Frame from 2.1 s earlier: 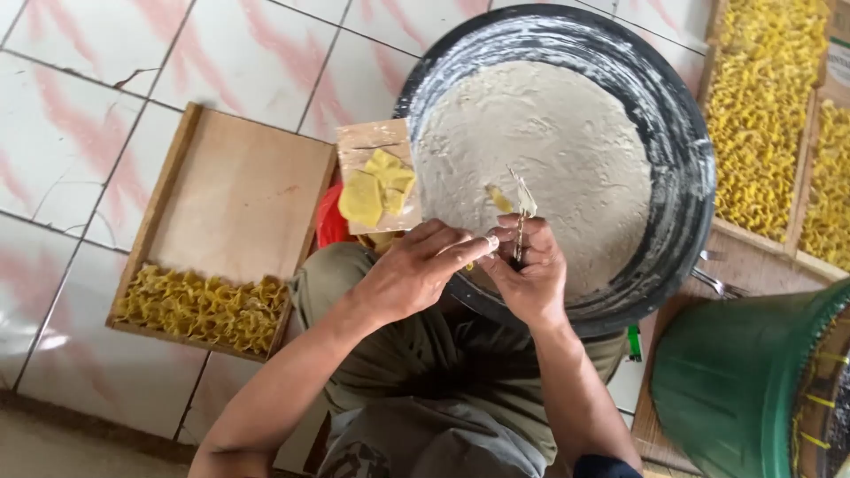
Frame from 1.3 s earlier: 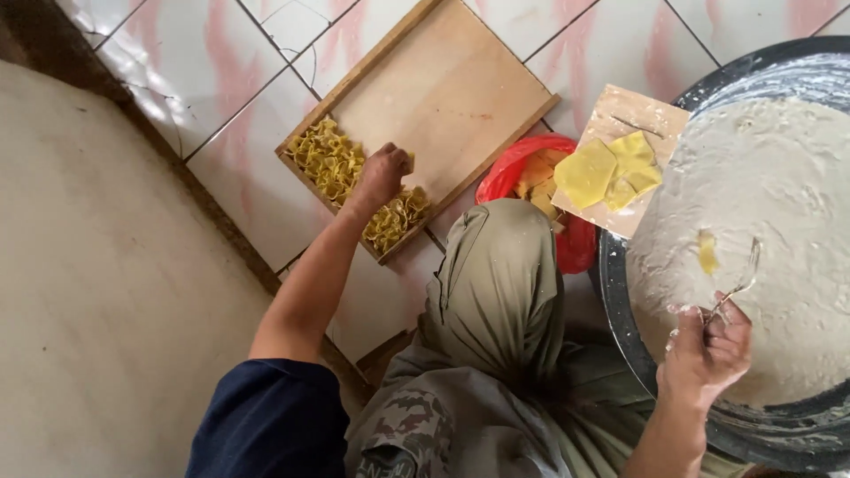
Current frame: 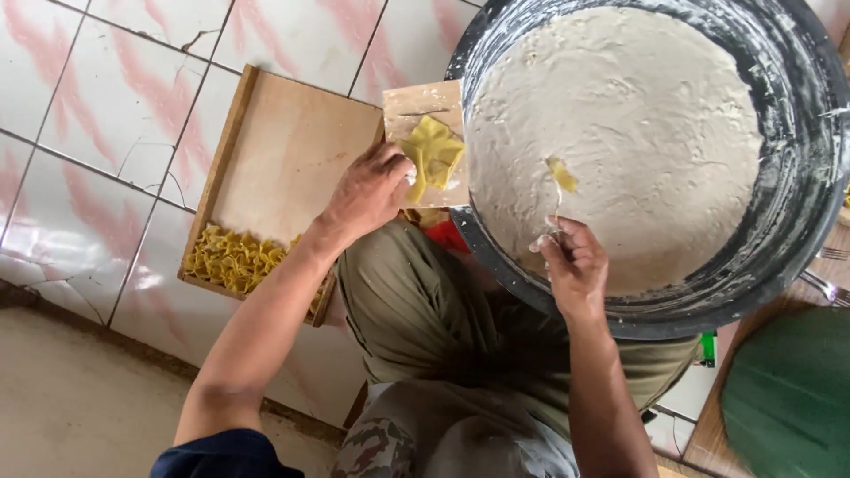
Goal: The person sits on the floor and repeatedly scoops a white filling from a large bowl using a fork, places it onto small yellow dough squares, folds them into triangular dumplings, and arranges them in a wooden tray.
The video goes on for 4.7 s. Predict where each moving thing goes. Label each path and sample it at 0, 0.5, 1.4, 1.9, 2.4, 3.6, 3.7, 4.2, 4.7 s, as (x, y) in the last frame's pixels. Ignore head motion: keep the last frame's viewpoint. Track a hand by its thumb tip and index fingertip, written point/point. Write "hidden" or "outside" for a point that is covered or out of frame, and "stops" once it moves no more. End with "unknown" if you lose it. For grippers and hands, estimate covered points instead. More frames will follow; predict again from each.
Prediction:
metal fork: (558, 212) (548, 211) (447, 151) (477, 130) (541, 151) (580, 273) (580, 270) (570, 247) (579, 209)
yellow dough wrapper: (420, 166) (407, 172) (421, 197) (439, 197) (504, 194) (483, 180) (472, 182) (491, 186) (540, 168)
left hand: (409, 180)/(408, 175) (394, 176)/(396, 176) (413, 173)/(411, 171) (433, 198)/(425, 195) (413, 142)/(414, 138) (475, 155)/(475, 153) (465, 162)/(467, 157) (475, 170)/(484, 163) (512, 155)/(515, 153)
right hand: (545, 238)/(550, 219) (538, 237)/(541, 220) (449, 182)/(453, 198) (438, 177)/(448, 182) (510, 186)/(504, 189) (591, 275)/(565, 272) (594, 276)/(585, 282) (597, 272)/(585, 252) (597, 251)/(598, 231)

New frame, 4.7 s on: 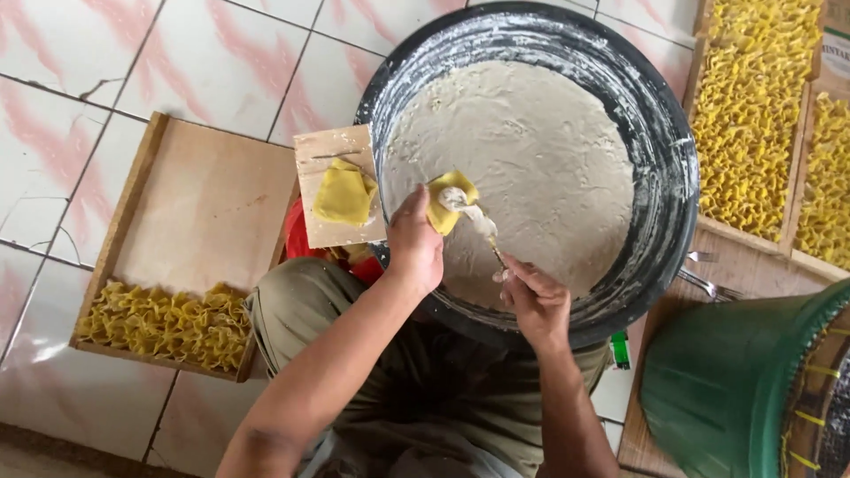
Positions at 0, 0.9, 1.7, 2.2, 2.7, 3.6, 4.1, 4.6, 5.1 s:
metal fork: (489, 236) (555, 233) (533, 269) (501, 249) (476, 232) (505, 232) (491, 234) (487, 236) (484, 235)
yellow dough wrapper: (450, 200) (480, 254) (485, 271) (456, 276) (433, 267) (197, 301) hidden hidden hidden
yellow dough wrapper: (344, 194) (344, 194) (344, 194) (344, 194) (344, 194) (344, 194) (344, 194) (356, 188) (291, 171)
left hand: (421, 190)/(426, 189) (482, 291)/(479, 245) (474, 276)/(471, 266) (446, 282)/(446, 267) (422, 268)/(449, 271) (199, 295)/(202, 300) (210, 243)/(215, 224) (359, 209)/(357, 210) (267, 153)/(276, 157)
right hand: (508, 274)/(507, 256) (508, 262)/(525, 239) (493, 274)/(508, 257) (478, 279)/(501, 242) (458, 260)/(476, 224) (495, 260)/(504, 243) (485, 261)/(492, 242) (481, 266)/(492, 247) (487, 260)/(484, 246)

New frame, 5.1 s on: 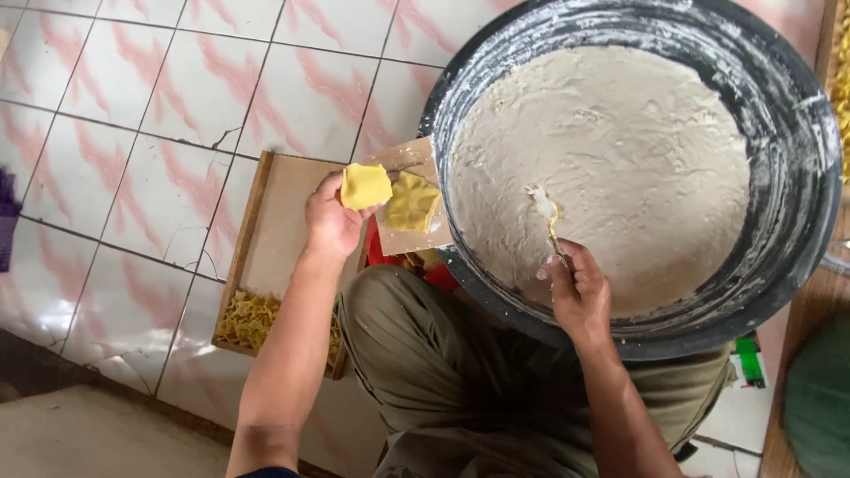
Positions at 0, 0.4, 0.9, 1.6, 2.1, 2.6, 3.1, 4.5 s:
metal fork: (552, 231) (500, 203) (534, 241) (576, 287) (546, 269) (547, 251) (609, 257) (609, 276)
yellow dough wrapper: (365, 186) (459, 243) (469, 241) (443, 236) (471, 228) (509, 213) (513, 239) (530, 288)
left hand: (344, 172)/(351, 175) (455, 226)/(455, 229) (471, 228)/(476, 223) (434, 217)/(434, 213) (456, 210)/(461, 209) (478, 196)/(491, 196) (492, 213)/(501, 217) (521, 290)/(518, 282)
right hand: (558, 258)/(554, 243) (484, 242)/(485, 227) (566, 259)/(542, 242) (581, 290)/(575, 295) (576, 295)/(560, 274) (570, 278)/(559, 260) (566, 267)/(572, 240) (542, 286)/(572, 251)

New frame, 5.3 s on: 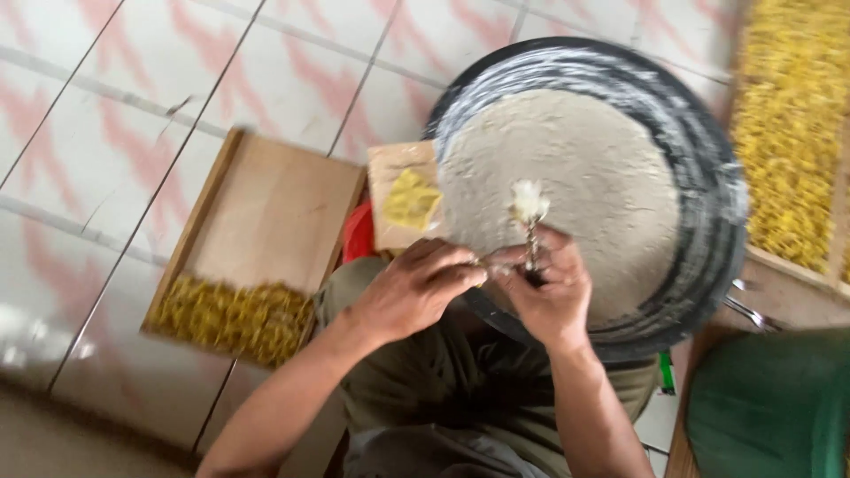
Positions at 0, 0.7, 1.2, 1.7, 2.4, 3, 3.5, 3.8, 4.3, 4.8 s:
metal fork: (531, 232) (544, 256) (542, 261) (538, 256) (539, 254) (536, 252) (536, 253) (531, 251) (459, 199) (461, 179)
yellow dough wrapper: (478, 267) (234, 277) hidden hidden hidden hidden hidden hidden hidden hidden
left hand: (469, 277)/(479, 279) (238, 271)/(245, 270) (249, 292)/(252, 293) (380, 220)/(390, 211) (421, 222)/(412, 213) (380, 184)/(378, 183) (414, 228)/(411, 227) (420, 230)/(413, 217) (399, 212)/(403, 221) (408, 219)/(400, 198)
right hand: (493, 267)/(529, 228) (533, 281)/(546, 257) (528, 283)/(543, 258) (528, 279)/(540, 257) (529, 286)/(542, 262) (527, 284)/(537, 262) (524, 282)/(533, 260) (523, 282)/(529, 261) (442, 232)/(447, 215) (431, 217)/(438, 217)

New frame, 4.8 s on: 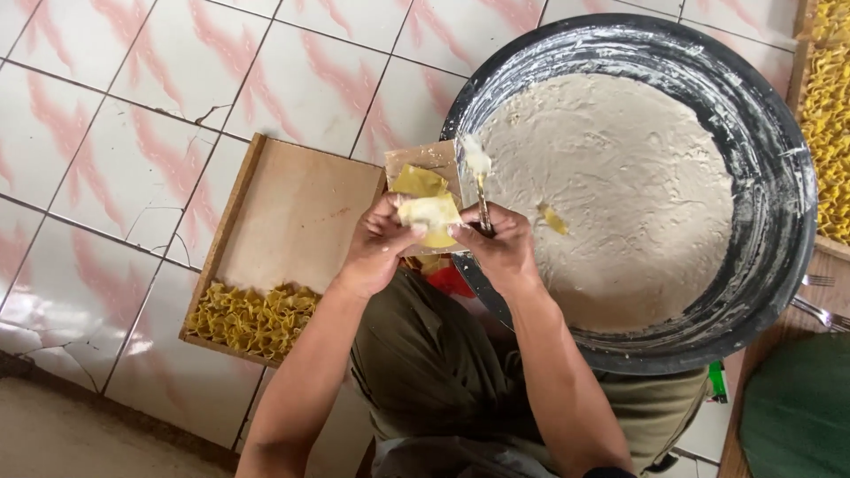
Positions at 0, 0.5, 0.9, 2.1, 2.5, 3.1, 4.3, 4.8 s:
metal fork: (479, 183) (541, 223) hidden (601, 261) (621, 253) (643, 268) (561, 236) (572, 252)
flour-dusted yellow dough wrapper: (432, 219) (428, 209) (450, 213) (508, 218) (548, 270) (569, 281) (515, 272) (281, 246)
left hand: (424, 228)/(415, 206) (419, 203)/(426, 202) (439, 201)/(442, 193) (481, 191)/(495, 197) (546, 254)/(560, 245) (567, 283)/(562, 273) (497, 281)/(499, 282) (289, 246)/(297, 252)
right hand: (448, 225)/(456, 225) (552, 251)/(543, 236) (557, 306)/(544, 294) (592, 285)/(598, 262) (578, 271)/(584, 260) (578, 280)/(592, 262) (528, 274)/(555, 223) (546, 266)/(568, 225)

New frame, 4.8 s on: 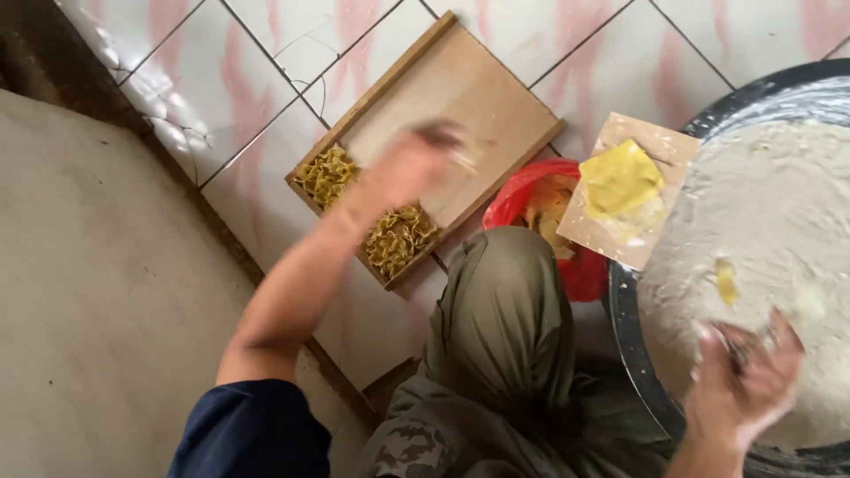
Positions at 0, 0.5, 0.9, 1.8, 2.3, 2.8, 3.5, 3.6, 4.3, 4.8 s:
metal fork: (757, 339) (781, 349) (730, 360) (735, 318) (673, 208) (654, 206) (678, 351) (682, 372) (671, 340) (742, 336)
flour-dusted yellow dough wrapper: (460, 157) (367, 183) hidden hidden hidden hidden hidden hidden hidden hidden
yellow dough wrapper: (620, 178) (620, 178) (620, 178) (633, 190) (638, 188) (605, 103) (664, 226) (664, 229) (669, 225) (745, 287)
left hand: (469, 162)/(476, 173) (376, 182)/(379, 187) (362, 188)/(385, 178) (603, 186)/(609, 180) (618, 188)/(626, 188) (604, 88)/(602, 76) (656, 187)/(668, 187) (659, 188)/(671, 188) (664, 183)/(670, 185) (718, 243)/(729, 258)
right hand: (708, 331)/(775, 309) (717, 358)/(766, 347) (702, 352)/(744, 337) (712, 342)/(727, 319) (662, 212)/(659, 197) (643, 209)/(641, 198) (670, 356)/(672, 349) (681, 359)/(680, 355) (698, 375)/(676, 347) (725, 367)/(757, 347)

